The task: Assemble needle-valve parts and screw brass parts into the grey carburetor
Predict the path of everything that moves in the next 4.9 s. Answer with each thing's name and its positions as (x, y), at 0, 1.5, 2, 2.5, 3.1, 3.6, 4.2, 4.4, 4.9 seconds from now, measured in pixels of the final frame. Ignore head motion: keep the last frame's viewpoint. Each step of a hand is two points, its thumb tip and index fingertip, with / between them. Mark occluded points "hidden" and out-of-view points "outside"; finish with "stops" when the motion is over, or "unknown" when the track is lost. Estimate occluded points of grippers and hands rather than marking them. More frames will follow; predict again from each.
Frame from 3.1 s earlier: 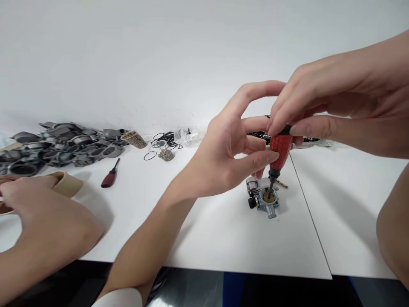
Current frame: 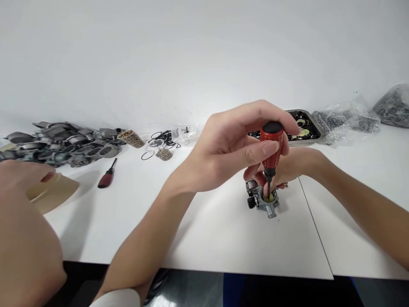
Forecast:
red-handled screwdriver: (270, 160) (265, 161) (262, 169) (205, 151) (205, 152) (203, 151) (205, 147) (206, 149) (186, 149)
grey metal carburetor: (264, 199) (265, 203) (265, 203) (263, 201) (335, 187) hidden hidden hidden hidden
left hand: (278, 150)/(305, 138) (288, 148)/(285, 153) (277, 153)/(263, 153) (190, 134)/(190, 143) (194, 139)/(191, 145) (194, 141)/(190, 145) (195, 148)/(190, 141) (199, 147)/(193, 141) (167, 140)/(170, 147)
right hand: (265, 193)/(256, 186) (271, 191)/(270, 187) (272, 192)/(270, 189) (273, 203)/(254, 195) (347, 187)/(338, 185) unknown

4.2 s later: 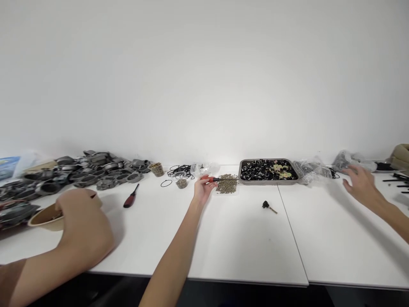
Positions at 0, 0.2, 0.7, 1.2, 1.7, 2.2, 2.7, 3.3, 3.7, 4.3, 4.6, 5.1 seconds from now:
red-handled screwdriver: (217, 180) (218, 181) (202, 181) (201, 184) (198, 185) (198, 185) (198, 184) (205, 183) (205, 185) (205, 187) (206, 185) (205, 183)
left hand: (210, 180)/(207, 175) (213, 180)/(209, 175) (192, 173)/(192, 178) (192, 180)/(191, 181) (187, 181)/(186, 183) (187, 181)/(186, 183) (188, 181)/(188, 182) (196, 179)/(196, 181) (196, 180)/(196, 181) (200, 179)/(198, 181) (200, 177)/(198, 180) (197, 178)/(196, 180)
right hand: (345, 178)/(343, 173) (292, 181)/(286, 179) (275, 187)/(271, 191) (275, 185)/(272, 190) (275, 186)/(271, 190) (275, 187)/(272, 191) stops

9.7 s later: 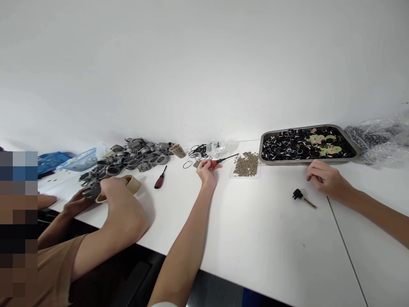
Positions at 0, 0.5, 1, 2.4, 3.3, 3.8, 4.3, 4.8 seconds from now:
red-handled screwdriver: (219, 161) (216, 162) (214, 163) (212, 163) (213, 159) (218, 160) (216, 160) (209, 160)
left hand: (211, 161)/(210, 161) (209, 162)/(208, 161) (206, 162)/(205, 161) (204, 161)/(203, 160) (205, 157)/(202, 158) (212, 157)/(209, 157) (209, 156)/(206, 157) (202, 155)/(199, 156)

